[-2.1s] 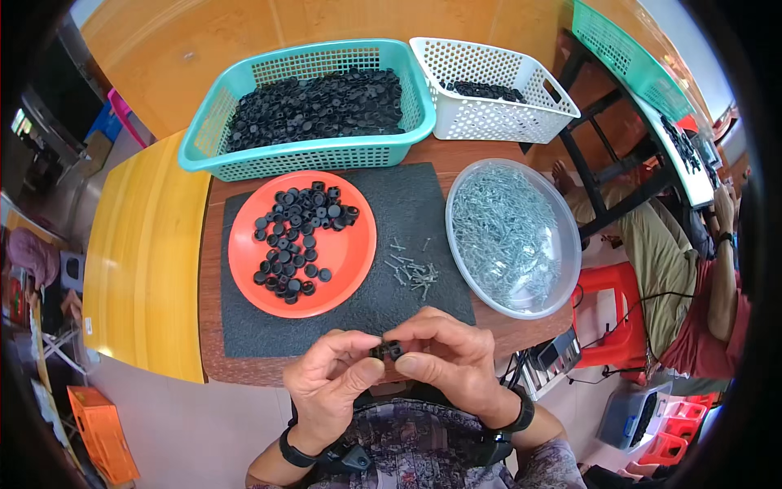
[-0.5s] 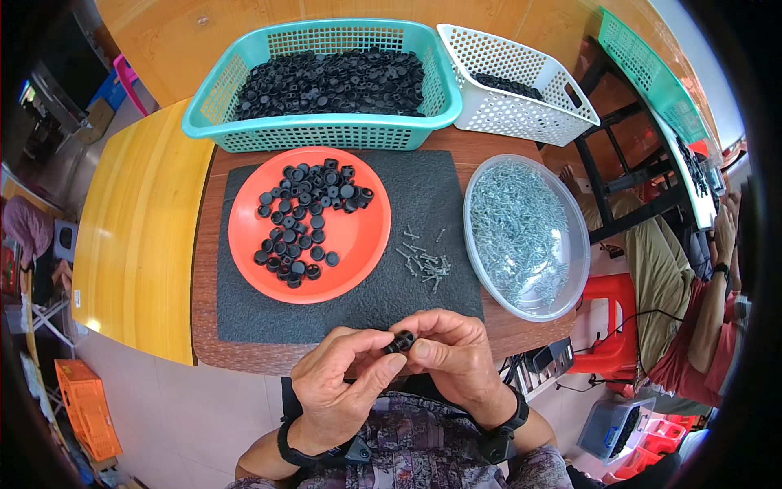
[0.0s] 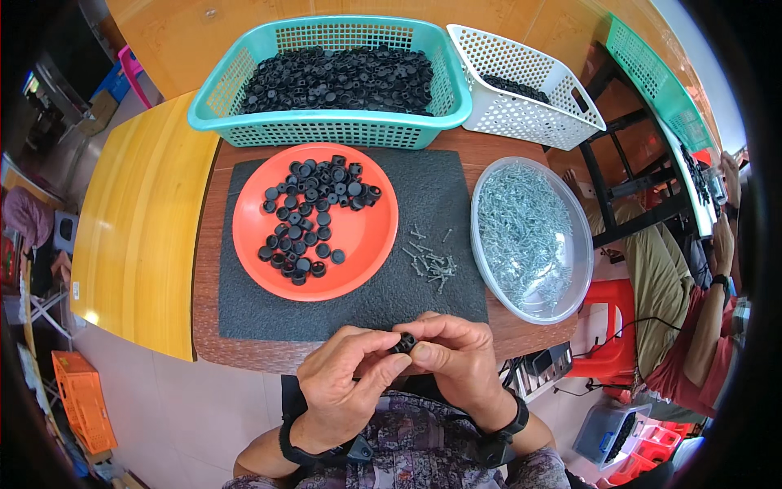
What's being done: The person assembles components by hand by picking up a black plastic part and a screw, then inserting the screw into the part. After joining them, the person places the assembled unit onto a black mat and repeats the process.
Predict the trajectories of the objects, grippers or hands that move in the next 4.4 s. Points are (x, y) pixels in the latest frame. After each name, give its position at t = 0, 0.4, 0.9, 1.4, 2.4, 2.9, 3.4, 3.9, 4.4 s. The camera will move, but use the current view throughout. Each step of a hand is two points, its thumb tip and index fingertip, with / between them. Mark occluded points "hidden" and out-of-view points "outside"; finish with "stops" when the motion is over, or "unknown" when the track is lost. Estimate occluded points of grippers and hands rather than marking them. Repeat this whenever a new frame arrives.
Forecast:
black plastic wheel: (407, 342) (405, 347) (406, 346) (405, 348) (406, 351) (409, 355) (404, 360) (403, 361) (398, 367)
left hand: (404, 356)/(391, 335) (404, 361)/(390, 339) (407, 358)/(394, 337) (411, 362)/(391, 342) (411, 366)/(385, 350) (418, 375)/(395, 358) (413, 377)/(388, 356) (410, 377)/(387, 351) (408, 380)/(386, 358)
right hand: (415, 350)/(401, 328) (411, 355)/(402, 332) (409, 357)/(407, 331) (407, 357)/(405, 331) (408, 357)/(403, 337) (410, 360)/(405, 337) (403, 370)/(403, 344) (403, 370)/(402, 344) (402, 373)/(400, 350)

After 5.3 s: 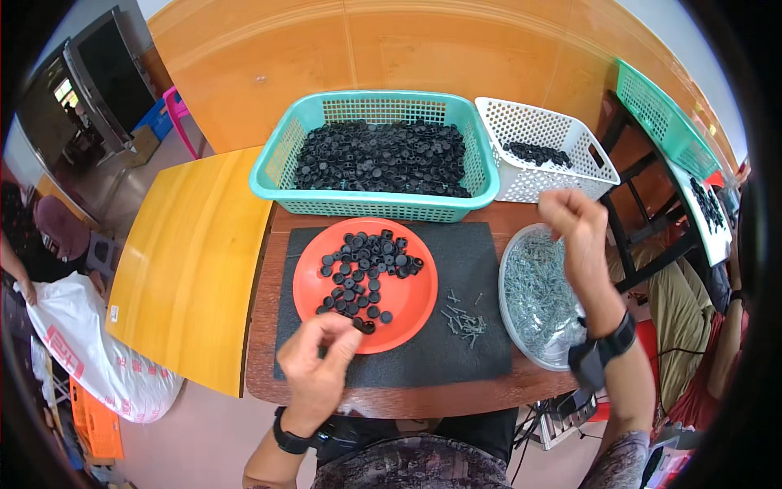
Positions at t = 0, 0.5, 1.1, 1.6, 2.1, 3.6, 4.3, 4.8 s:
black plastic wheel: hidden hidden hidden hidden hidden (376, 315) (368, 327) (401, 363)
left hand: (356, 336)/(345, 328) (312, 283)/(316, 272) (320, 281)/(333, 267) (356, 290)/(351, 277) (356, 283)/(348, 281) (367, 309)/(369, 301) (360, 331)/(359, 319) (397, 368)/(399, 352)
right hand: (546, 207)/(541, 203) (554, 181)/(557, 158) (527, 286)/(521, 272) (523, 310)/(515, 302) (513, 328)/(508, 321) (382, 328)/(386, 302) (391, 340)/(391, 321) (412, 362)/(403, 350)

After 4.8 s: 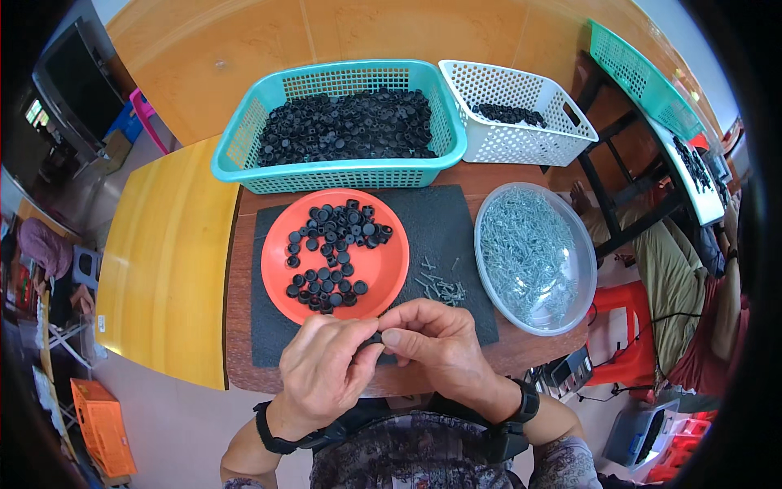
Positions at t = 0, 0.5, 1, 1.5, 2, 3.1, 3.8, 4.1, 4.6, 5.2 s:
black plastic wheel: (376, 337) (392, 347) (391, 351) (398, 358) (408, 352) (413, 342) (410, 364) (410, 365) (410, 366) (363, 348)
small metal pin: hidden hidden hidden hidden hidden hidden (421, 365) (422, 363) (398, 355) (373, 346)
left hand: (373, 343)/(371, 326) (390, 357)/(385, 334) (390, 360)/(384, 339) (403, 366)/(392, 350) (408, 360)/(404, 344) (415, 350)/(409, 333) (407, 371)/(402, 352) (414, 376)/(400, 353) (417, 375)/(407, 357) (365, 356)/(356, 340)
right hand: (388, 336)/(378, 324) (404, 344)/(394, 333) (400, 352)/(398, 340) (442, 328)/(444, 318) (458, 275)/(461, 270) (428, 361)/(427, 353) (431, 370)/(436, 361) (432, 370)/(435, 362) (420, 370)/(424, 363) (384, 321)/(382, 295)

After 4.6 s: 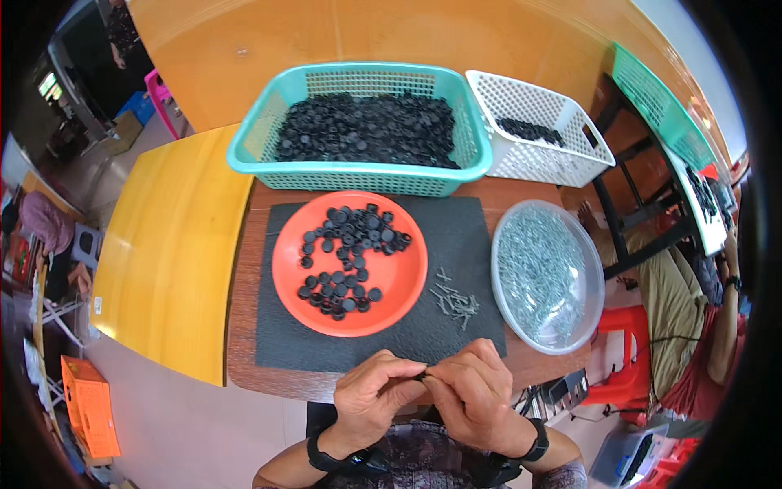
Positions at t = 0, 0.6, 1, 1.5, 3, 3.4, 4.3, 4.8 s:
black plastic wheel: (420, 375) (374, 354) (366, 353) (363, 350) (388, 352) (408, 372) (416, 372) (418, 375)
small metal pin: (410, 364) (384, 352) (374, 351) (372, 346) (396, 349) (417, 371) hidden hidden
black plastic wheel: (374, 293) (374, 293) (373, 297) hidden (408, 373) (430, 366) stops
left hand: (426, 385)/(418, 366) (376, 362)/(367, 345) (366, 360)/(357, 343) (361, 354)/(354, 340) (385, 360)/(376, 343) (412, 381)/(397, 358) (422, 383)/(410, 362) (424, 381)/(413, 362)
right hand: (431, 379)/(437, 374) (398, 328)/(399, 302) (382, 303)/(383, 292) (380, 308)/(375, 298) (407, 383)/(416, 363) (435, 373)/(429, 350) stops

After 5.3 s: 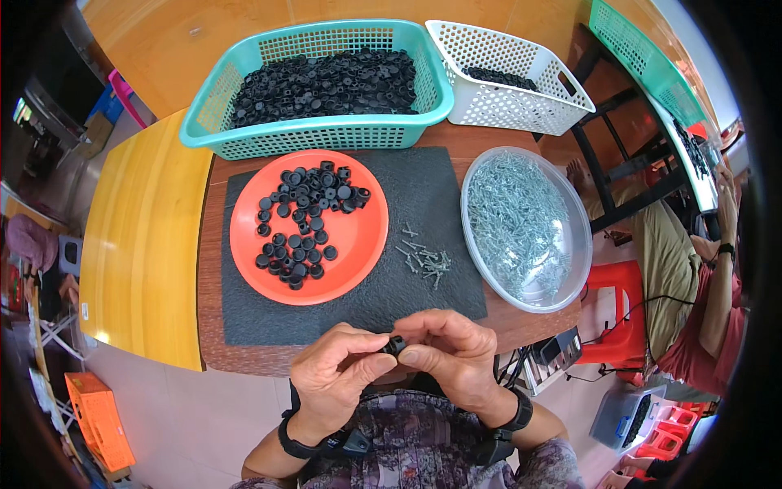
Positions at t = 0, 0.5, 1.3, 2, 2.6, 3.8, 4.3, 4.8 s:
black plastic wheel: (396, 345) (397, 348) (403, 349) (402, 353) (399, 354) (397, 353) (397, 360) (392, 366)
left hand: (394, 359)/(381, 338) (399, 360)/(383, 339) (409, 362)/(392, 343) (405, 364)/(390, 344) (403, 367)/(389, 348) (396, 362)/(383, 337) (402, 375)/(381, 340) (395, 380)/(377, 338)
right hand: (402, 354)/(403, 330) (401, 355)/(405, 341) (410, 357)/(412, 342) (404, 359)/(413, 347) (402, 365)/(410, 351) (400, 362)/(408, 346) (400, 368)/(408, 353) (395, 374)/(403, 360)

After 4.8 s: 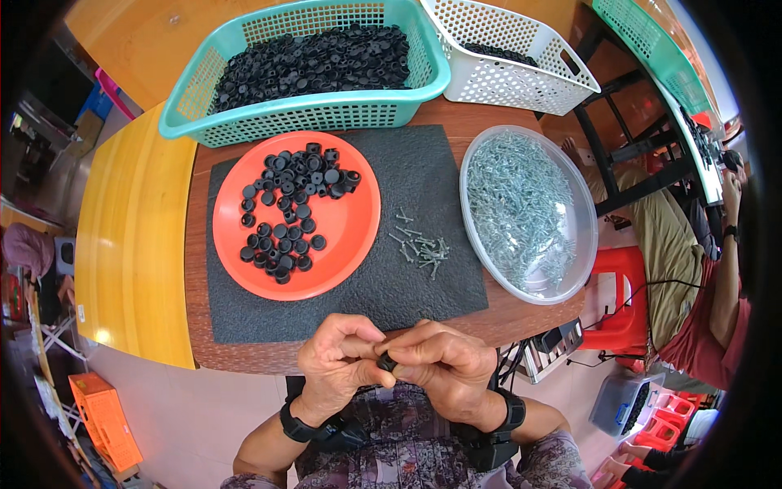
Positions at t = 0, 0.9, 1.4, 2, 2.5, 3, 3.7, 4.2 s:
black plastic wheel: (386, 362) (441, 253) hidden hidden hidden hidden hidden hidden
black plastic wheel: hidden hidden hidden hidden hidden (240, 199) (288, 268) (379, 328)
left hand: (390, 377)/(370, 331) (371, 325)/(355, 292) (239, 211)/(244, 186) (235, 207)/(245, 179) (268, 195)/(261, 187) (248, 208)/(238, 204) (289, 274)/(285, 253) (377, 336)/(375, 313)
right hand: (390, 370)/(398, 356) (455, 261)/(453, 241) (518, 42)/(519, 35) (517, 129)/(510, 107) (473, 204)/(462, 191) (444, 286)/(445, 279) (445, 289)/(447, 289) (429, 280)/(435, 276)

